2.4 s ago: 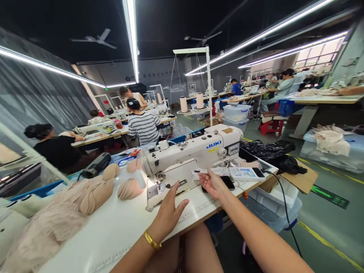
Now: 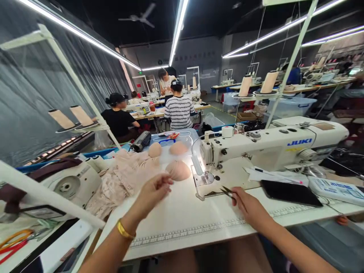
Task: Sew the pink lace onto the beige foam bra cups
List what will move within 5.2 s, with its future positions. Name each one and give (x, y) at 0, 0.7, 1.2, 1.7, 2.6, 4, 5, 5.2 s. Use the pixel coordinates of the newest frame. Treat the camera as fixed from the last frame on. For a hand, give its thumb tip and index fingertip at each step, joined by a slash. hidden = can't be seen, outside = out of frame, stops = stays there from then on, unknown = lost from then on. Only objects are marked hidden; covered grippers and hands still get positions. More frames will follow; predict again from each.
metal thread snips: (229, 193) (198, 203) (220, 190) (245, 180) stops
pink lace piece: hidden (179, 194) (194, 202) (196, 212) (195, 204) (194, 180) stops
left hand: (170, 181)/(169, 174) (199, 211)/(197, 189) (174, 198)/(177, 193) (184, 210)/(185, 212) (169, 170)/(167, 171) (197, 188)/(201, 193) (200, 179)/(201, 184) (195, 175)/(195, 176)
right hand: (233, 193)/(228, 194) (205, 206)/(209, 213) (227, 190)/(225, 187) (201, 191)/(203, 193) (202, 181)/(204, 186) (214, 186)/(207, 188) stops

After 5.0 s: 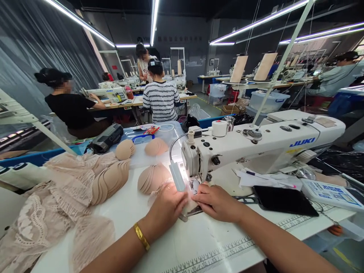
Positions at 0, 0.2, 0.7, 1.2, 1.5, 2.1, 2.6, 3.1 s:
left hand: (182, 196)/(184, 203) (173, 196)/(174, 197) (187, 198)/(188, 209) (189, 197)/(193, 196) (188, 194)/(191, 194) (189, 193)/(190, 195) (190, 193)/(192, 196) (186, 188)/(189, 189)

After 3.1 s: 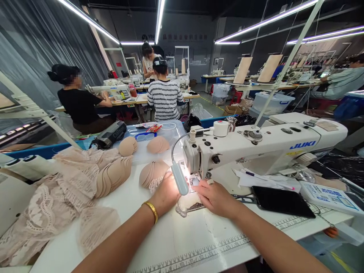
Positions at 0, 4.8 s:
pink lace piece: (171, 184) outside
left hand: (186, 185)/(189, 187) outside/(180, 237)
right hand: (202, 193)/(196, 196) (218, 265)/(198, 215)

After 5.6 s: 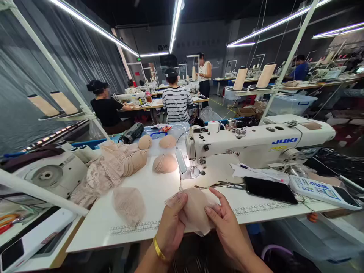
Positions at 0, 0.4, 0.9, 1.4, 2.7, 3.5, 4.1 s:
pink lace piece: (195, 209) (192, 204) (192, 201) (192, 200) (195, 199) (200, 228) (202, 201)
left hand: (186, 192)/(191, 189) (186, 190)/(190, 188) (187, 187)/(191, 185) (188, 186)/(192, 184) (191, 182)/(192, 184) unknown
right hand: (208, 205)/(210, 189) (205, 203)/(208, 187) (204, 200)/(208, 186) (205, 200)/(209, 186) (206, 199)/(208, 186) (198, 197)/(192, 195) (201, 178)/(196, 182)

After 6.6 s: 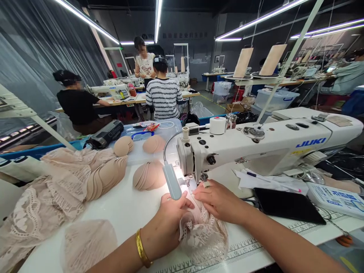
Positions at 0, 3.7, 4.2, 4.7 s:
pink lace piece: (202, 230) (189, 205) (189, 198) (190, 197)
left hand: (187, 224)/(192, 232) (178, 198)/(179, 204) (184, 218)/(187, 198) (178, 208)/(191, 205)
right hand: (205, 198)/(200, 206) (206, 191)/(204, 197) (204, 189)/(198, 194) (205, 195)/(206, 204)

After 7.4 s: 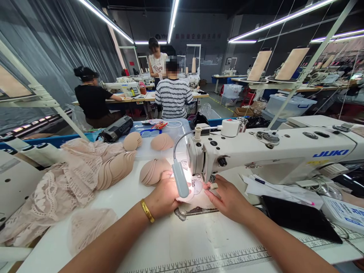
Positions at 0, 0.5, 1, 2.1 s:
pink lace piece: (196, 196) (194, 195) (190, 192) (190, 192)
right hand: (208, 190)/(210, 194) (207, 195)/(203, 197) (204, 205)/(205, 212) (202, 196)/(197, 193)

